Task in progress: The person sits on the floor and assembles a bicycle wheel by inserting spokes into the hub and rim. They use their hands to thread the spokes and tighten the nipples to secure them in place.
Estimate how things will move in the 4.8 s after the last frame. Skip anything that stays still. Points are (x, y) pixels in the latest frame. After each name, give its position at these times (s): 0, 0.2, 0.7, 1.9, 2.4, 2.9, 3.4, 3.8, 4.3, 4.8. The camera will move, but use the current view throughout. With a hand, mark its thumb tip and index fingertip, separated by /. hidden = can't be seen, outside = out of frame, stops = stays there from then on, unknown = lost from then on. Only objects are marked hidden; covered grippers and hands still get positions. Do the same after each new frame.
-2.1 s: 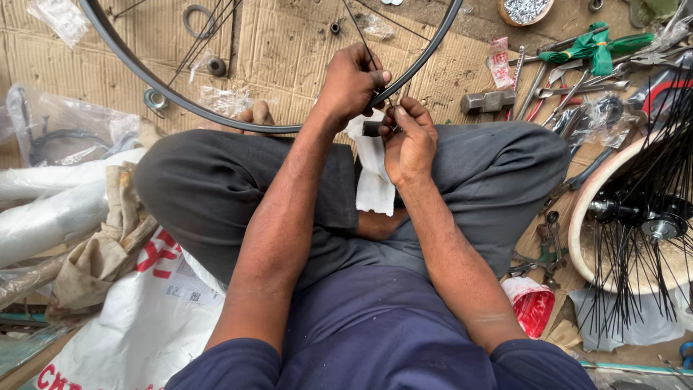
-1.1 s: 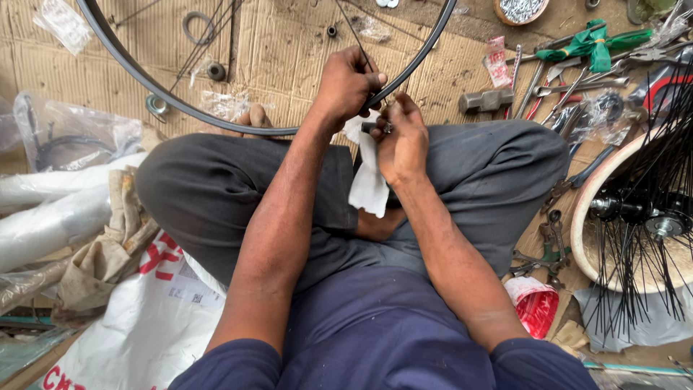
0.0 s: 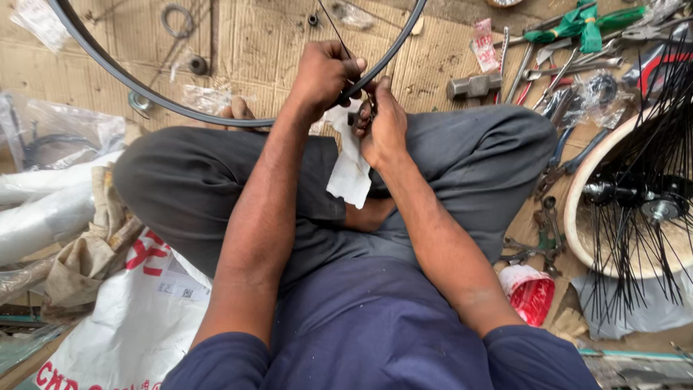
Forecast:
black bicycle wheel with hub and spokes: (238, 46) (243, 43) (241, 39) (217, 44) (218, 40) (218, 46) (215, 49) (214, 46) stops
handful of silver spoke nipples: (366, 112) (368, 116) (370, 115) (396, 101) (395, 105) (391, 102) (388, 95) (391, 96) hidden hidden
left hand: (363, 58)/(354, 71) (363, 60)/(352, 73) (362, 58)/(351, 71) (341, 65)/(327, 47) (380, 74)/(362, 57) (376, 70)/(361, 59) stops
right hand: (386, 89)/(372, 89) (377, 87)/(375, 83) (377, 91)/(373, 84) (409, 84)/(403, 77) (401, 81)/(400, 80) (393, 84)/(394, 76) (397, 68)/(381, 66) (394, 73)/(393, 64) (390, 70)/(396, 56) (389, 65)/(382, 59)

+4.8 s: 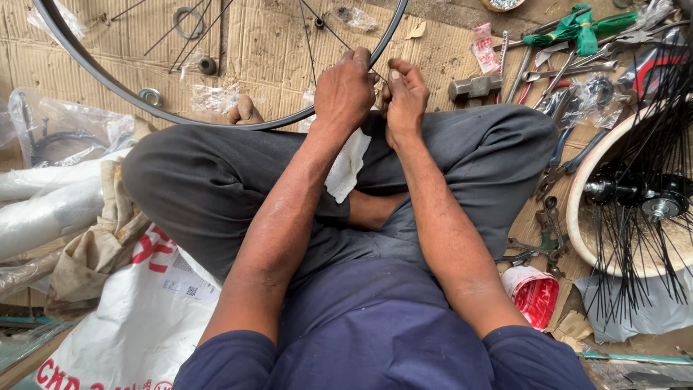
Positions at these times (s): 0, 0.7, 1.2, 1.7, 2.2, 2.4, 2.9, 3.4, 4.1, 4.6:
black bicycle wheel with hub and spokes: (222, 48) (224, 42) (275, 31) (285, 8) outside outside outside outside outside outside
left hand: (375, 75)/(362, 67) (368, 83)/(360, 68) (368, 119)/(344, 107) (347, 116)/(327, 108) outside outside outside outside outside outside
right hand: (392, 72)/(386, 65) (390, 80)/(392, 65) (433, 70)/(434, 61) (456, 67)/(449, 61) (452, 65)/(447, 58) (453, 63)/(447, 55) (446, 61)/(440, 54) stops

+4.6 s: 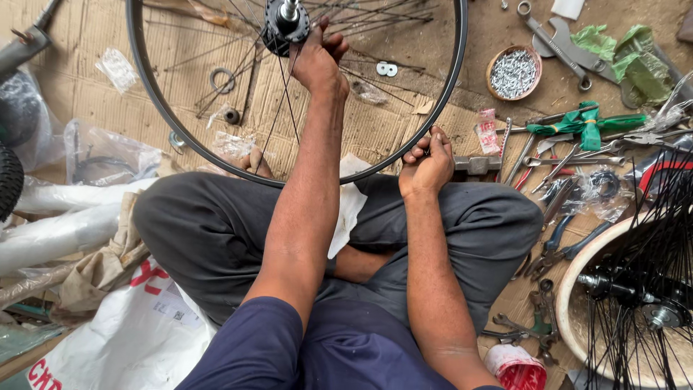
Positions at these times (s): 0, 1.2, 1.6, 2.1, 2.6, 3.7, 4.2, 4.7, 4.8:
black bicycle wheel with hub and spokes: (297, 61) (295, 60) (296, 84) (291, 99) (283, 106) (289, 99) (283, 105) (274, 105) (274, 107)
handful of silver spoke nipples: (426, 153) (412, 149) (405, 149) (407, 146) (403, 142) (396, 155) (389, 156) (361, 175) (360, 175)
left hand: (315, 28)/(309, 20) (301, 16)/(318, 24) (347, 97)/(351, 107) (358, 128)/(353, 133) (352, 127)/(346, 134) (361, 128)/(353, 140) (360, 129)/(351, 134) (356, 123)/(346, 129) (356, 122)/(346, 128)
right hand: (440, 135)/(435, 129) (426, 131)/(420, 126) (417, 129)/(414, 122) (419, 127)/(418, 123) (415, 124)/(412, 119) (403, 130)/(400, 127) (394, 137)/(394, 131) (362, 156)/(362, 151) (362, 156)/(362, 151)

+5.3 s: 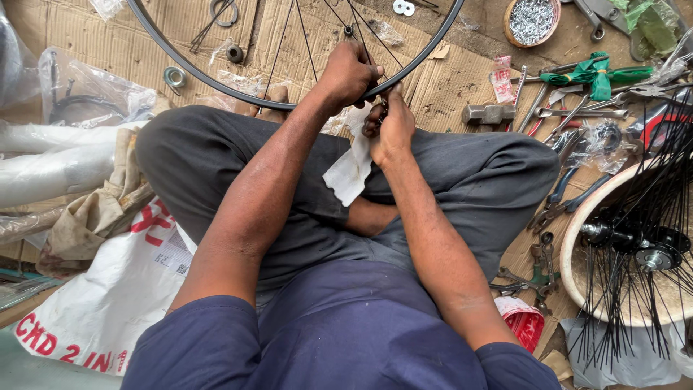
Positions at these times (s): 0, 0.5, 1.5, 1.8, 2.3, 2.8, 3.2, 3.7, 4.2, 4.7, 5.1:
black bicycle wheel with hub and spokes: (296, 41) (295, 36) (295, 28) (295, 27) (297, 29) (297, 29) (297, 32) (302, 35) (311, 36) (295, 37) (284, 34)
handful of silver spoke nipples: (380, 114) (379, 120) (379, 120) (380, 119) (380, 115) (383, 115) (379, 120) (425, 106) (439, 99) (421, 106) (415, 108)
left hand: (382, 67)/(371, 73) (381, 65)/(369, 71) (383, 64)/(370, 70) (385, 67)/(372, 72) (385, 68)/(375, 75) (386, 67)/(374, 73) (383, 69)/(372, 75) (383, 106)/(377, 98) (361, 121)/(335, 116) (352, 83)/(342, 71) (371, 63)/(354, 52)
right hand: (398, 86)/(380, 97) (387, 100)/(390, 90) (385, 102)/(392, 88) (388, 101)/(394, 89) (391, 99)/(392, 82) (397, 95)/(391, 92) (388, 99)/(390, 85) (437, 96)/(435, 88) (435, 95)/(441, 84) (434, 88)/(437, 78) (427, 84)/(427, 82)

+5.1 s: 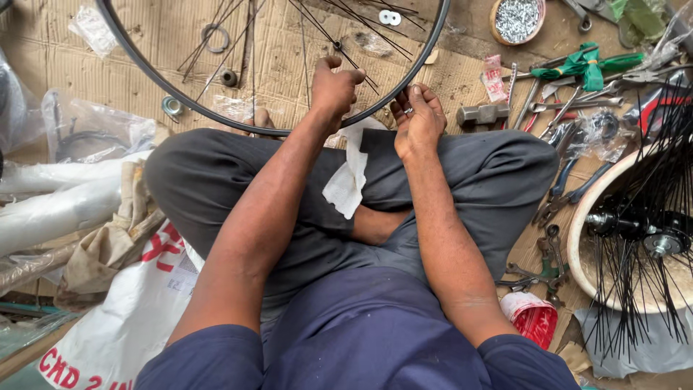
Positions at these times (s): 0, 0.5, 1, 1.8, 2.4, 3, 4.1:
handful of silver spoke nipples: (407, 112) (400, 112) (405, 110) (377, 129) (376, 127) stops
left hand: (361, 71)/(343, 61) (370, 81)/(371, 83) (362, 95)/(355, 94) (369, 76)/(362, 84) (368, 75)/(360, 82) (367, 78)/(360, 87) (365, 77)/(357, 87)
right hand: (417, 87)/(417, 85) (408, 87)/(406, 90) (410, 85)/(412, 88) (380, 106)/(379, 104) (376, 105)/(378, 99) (383, 93)/(373, 104) (376, 107)/(381, 91)

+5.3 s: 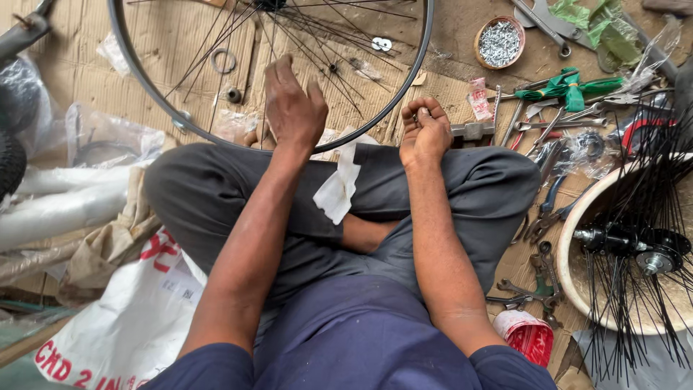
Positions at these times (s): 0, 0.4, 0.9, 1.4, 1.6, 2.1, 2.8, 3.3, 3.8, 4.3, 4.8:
black bicycle wheel with hub and spokes: (271, 49) (267, 35) (269, 25) (267, 8) (265, 7) (262, 1) outside outside (279, 49) (276, 62) (275, 63)
handful of silver spoke nipples: (418, 120) (411, 119) (405, 118) (403, 118) (402, 117) (401, 119) (397, 120) (395, 121) (387, 123) stops
left hand: (313, 83)/(289, 63) (306, 11)/(308, 20) (315, 7)/(315, 33) (306, 13)/(304, 14) outside outside outside (303, 13)/(311, 14) (353, 103)/(348, 110) (360, 93)/(356, 105) (356, 96)/(351, 110)
right hand: (425, 109)/(427, 99) (421, 103)/(421, 96) (412, 102)/(413, 96) (410, 100)/(410, 94) (409, 101)/(408, 95) (410, 102)/(410, 96) (405, 103)/(404, 96) (408, 101)/(405, 94) (394, 103)/(388, 97) (393, 97)/(386, 94) (392, 96)/(385, 94)

